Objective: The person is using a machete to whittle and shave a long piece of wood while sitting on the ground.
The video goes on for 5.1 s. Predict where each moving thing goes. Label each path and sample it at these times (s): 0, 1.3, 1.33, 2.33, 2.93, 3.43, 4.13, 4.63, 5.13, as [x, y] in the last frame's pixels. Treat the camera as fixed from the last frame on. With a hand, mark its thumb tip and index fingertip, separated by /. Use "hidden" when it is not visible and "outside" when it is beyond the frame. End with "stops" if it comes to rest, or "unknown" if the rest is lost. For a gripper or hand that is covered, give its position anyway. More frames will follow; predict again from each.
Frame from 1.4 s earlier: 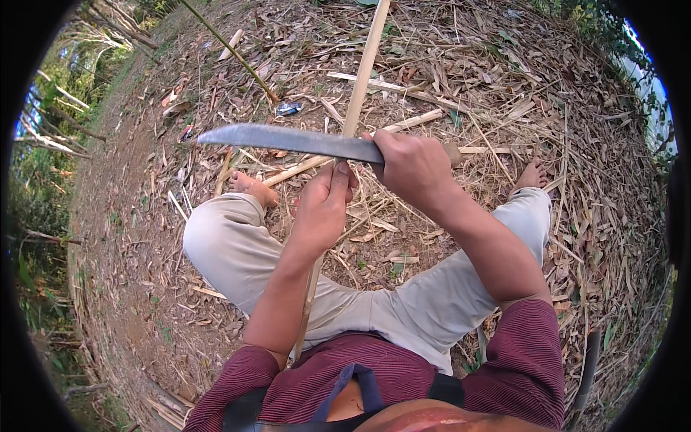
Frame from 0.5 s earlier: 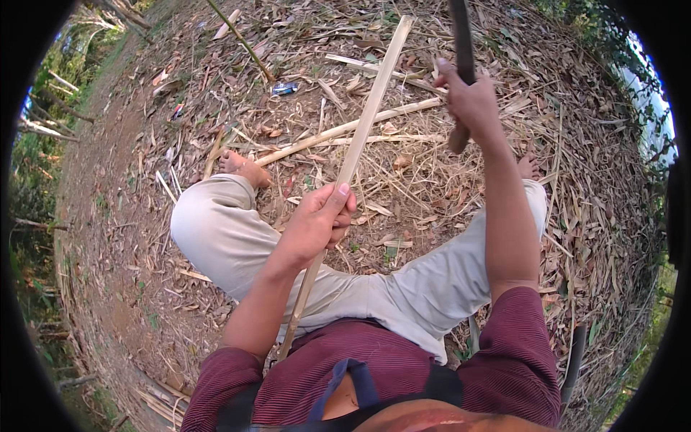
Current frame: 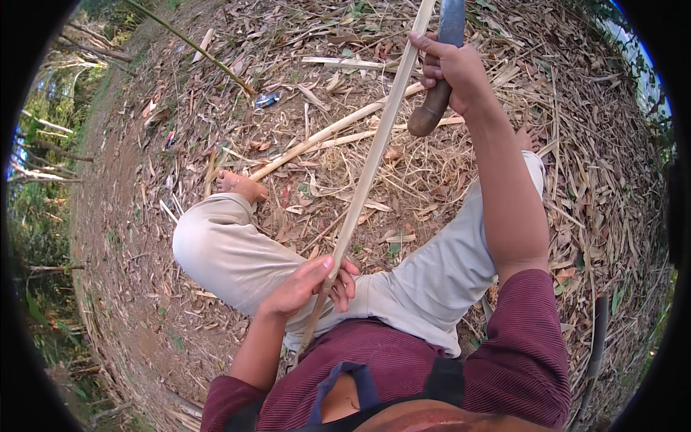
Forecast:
machete with wooden handle: [450, 38] [314, 173] [316, 167] [413, 24] [318, 108] [306, 162] [373, 43] [452, 16] [352, 107]
long pale bamboo strip: [367, 178] [320, 161] [320, 159] [323, 155] [315, 152] [330, 165] [310, 178] [285, 182] [240, 93]
left hand: [329, 249]/[351, 268] [326, 182]/[327, 179] [326, 180]/[327, 177] [304, 224]/[317, 240] [307, 152]/[327, 161] [327, 163]/[343, 170] [310, 195]/[323, 207] [280, 226]/[295, 233] [243, 96]/[263, 94]
right hand: [414, 34]/[422, 45] [352, 144]/[354, 138] [354, 141]/[356, 136] [423, 59]/[432, 75] [363, 110]/[381, 118] [353, 157]/[353, 142] [404, 70]/[414, 78] [435, 38]/[443, 57] [327, 137]/[336, 143]

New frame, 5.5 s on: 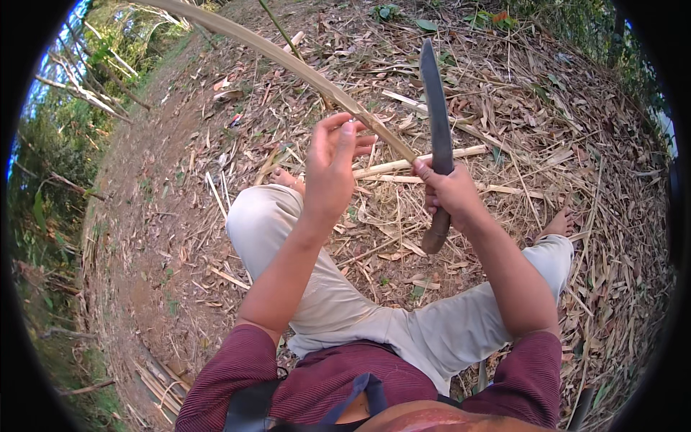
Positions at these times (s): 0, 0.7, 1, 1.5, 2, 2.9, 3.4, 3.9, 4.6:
machete with wooden handle: [442, 149] [488, 99] [379, 177] [383, 172] [380, 160] [361, 203] [405, 138] [373, 186] [423, 154]
long pale bamboo strip: [313, 79] [325, 185] [381, 193] [386, 191] [384, 193] [382, 189] [383, 198] [382, 193] [309, 87]
left hand: [343, 125]/[349, 118] [329, 182]/[327, 202] [384, 185]/[388, 203] [383, 194]/[387, 214] [378, 203]/[382, 224] [375, 214]/[384, 226] [379, 218]/[380, 234] [373, 224]/[375, 240] [305, 74]/[325, 81]
right hand: [418, 161]/[418, 175] [466, 115]/[475, 112] [415, 180]/[420, 179] [426, 164]/[435, 170] [427, 158]/[437, 161] [407, 198]/[403, 187] [438, 156]/[445, 161] [430, 162]/[434, 169] [394, 178]/[394, 180]

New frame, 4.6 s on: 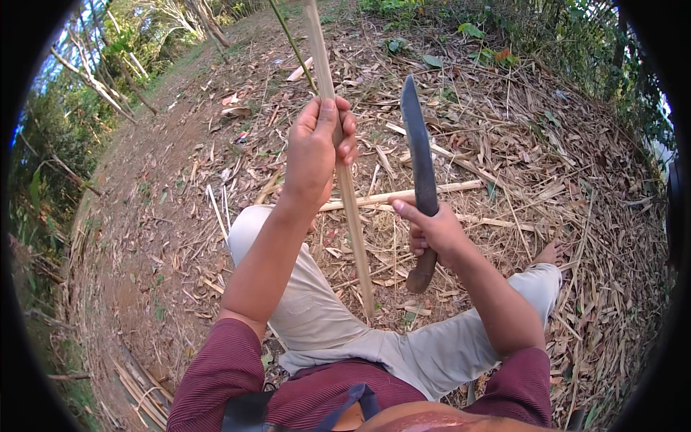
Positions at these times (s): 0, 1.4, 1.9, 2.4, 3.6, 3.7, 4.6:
machete with wooden handle: [424, 184] [380, 177] [394, 175] [441, 121] [470, 131] [462, 123] [399, 187]
long pale bamboo strip: [330, 113] [362, 206] [393, 213] [385, 206] [395, 217] [390, 210] [379, 215]
left hand: [329, 101]/[345, 109] [358, 205]/[363, 225] [388, 215]/[390, 238] [373, 216]/[372, 240] [347, 282]/[347, 302] [344, 279]/[343, 300] [351, 261]/[355, 270]
right hand: [397, 204]/[396, 207] [415, 197]/[426, 199] [431, 188]/[437, 186] [467, 155]/[469, 162] [496, 158]/[499, 162] [485, 161]/[490, 164] [430, 205]/[435, 205]

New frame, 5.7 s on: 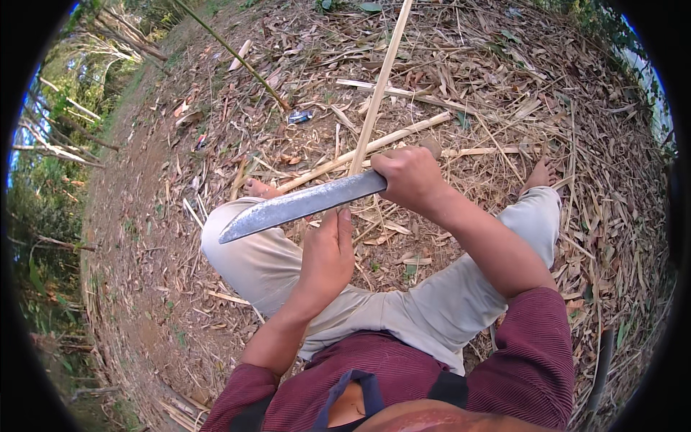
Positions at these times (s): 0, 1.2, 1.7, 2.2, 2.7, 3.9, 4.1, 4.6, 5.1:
machete with wooden handle: [340, 191] [337, 176] [475, 84] [388, 115] [386, 141] [438, 118] [435, 124] [421, 125] [411, 98]
long pale bamboo strip: [349, 189] [350, 185] [364, 202] [218, 106] [241, 70] [186, 96] [244, 101] [221, 70] [190, 122]
left hand: [348, 213]/[347, 223] [344, 225]/[344, 241] [322, 285]/[325, 298] [211, 82]/[220, 82] [232, 57]/[237, 56] [198, 93]/[197, 91] [247, 100]/[244, 97] [239, 81]/[233, 80] [214, 111]/[220, 104]
right hand: [381, 177]/[386, 172] [378, 180]/[382, 173] [465, 95]/[470, 105] [370, 136]/[377, 150] [366, 159]/[368, 165] [418, 108]/[410, 107] [414, 110]/[403, 111] [401, 120]/[391, 124] [380, 109]/[387, 99]

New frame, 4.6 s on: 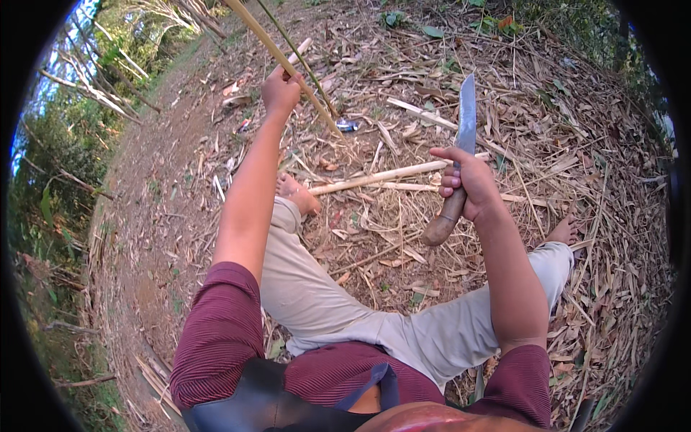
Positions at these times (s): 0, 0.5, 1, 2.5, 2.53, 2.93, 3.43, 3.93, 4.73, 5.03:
machete with wooden handle: [462, 160] [458, 132] [488, 124] [358, 212] [360, 212] [372, 203] [496, 95] [412, 129] [418, 193] [568, 105]
long pale bamboo strip: [283, 62] [246, 105] [346, 203] [379, 209] [380, 209] [384, 199] [390, 187] [407, 156] [431, 175] [433, 202]
left hand: [298, 76]/[292, 74] [272, 102]/[278, 97] [348, 228]/[361, 226] [370, 205]/[381, 223] [374, 211]/[382, 224] [390, 215]/[388, 202] [376, 192]/[382, 214] [415, 160]/[423, 168] [450, 206]/[448, 195] [433, 210]/[432, 221]
right hand: [445, 151]/[434, 153] [428, 137]/[436, 128] [456, 121]/[462, 109] [370, 232]/[405, 201] [371, 232]/[405, 200] [387, 215]/[428, 186] [509, 120]/[491, 154] [432, 167]/[448, 157] [459, 161]/[462, 171] [564, 110]/[544, 125]

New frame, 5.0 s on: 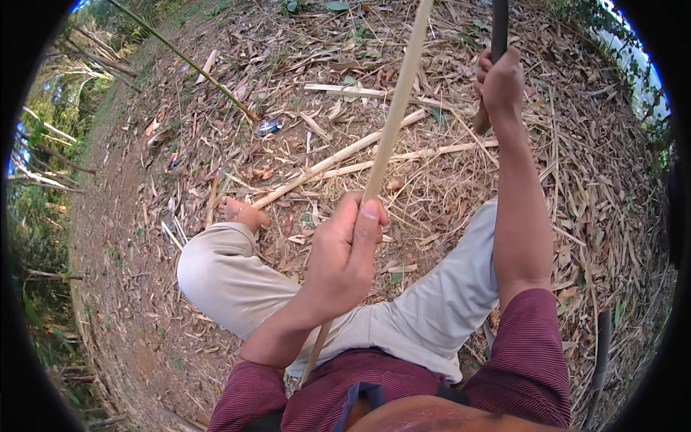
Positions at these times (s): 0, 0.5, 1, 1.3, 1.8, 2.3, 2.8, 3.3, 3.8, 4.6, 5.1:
machete with wooden handle: [499, 41] [334, 152] [375, 76] [460, 34] [505, 41] [459, 70] [468, 83] [448, 65] [382, 55] [425, 37] [327, 156]
long pale bamboo strip: [373, 192] [320, 168] [275, 139] [341, 161] [380, 190] [366, 193] [374, 218] [361, 182] [342, 209] [345, 203] [330, 189]
left hand: [375, 202]/[379, 212] [334, 166]/[345, 173] [281, 85]/[296, 105] [343, 145]/[354, 160] [381, 193]/[386, 208] [359, 189]/[367, 201] [396, 164]/[399, 196] [360, 105]/[368, 116] [350, 141]/[364, 149] [344, 167]/[370, 188] [335, 170]/[343, 186]
right hand: [496, 47]/[477, 69] [343, 166]/[395, 151] [388, 95]/[408, 131] [428, 57]/[449, 69] [469, 49]/[475, 60] [433, 58]/[436, 75] [451, 63]/[445, 66] [427, 48]/[420, 67] [359, 82]/[375, 109] [398, 38]/[407, 78] [335, 180]/[379, 139]

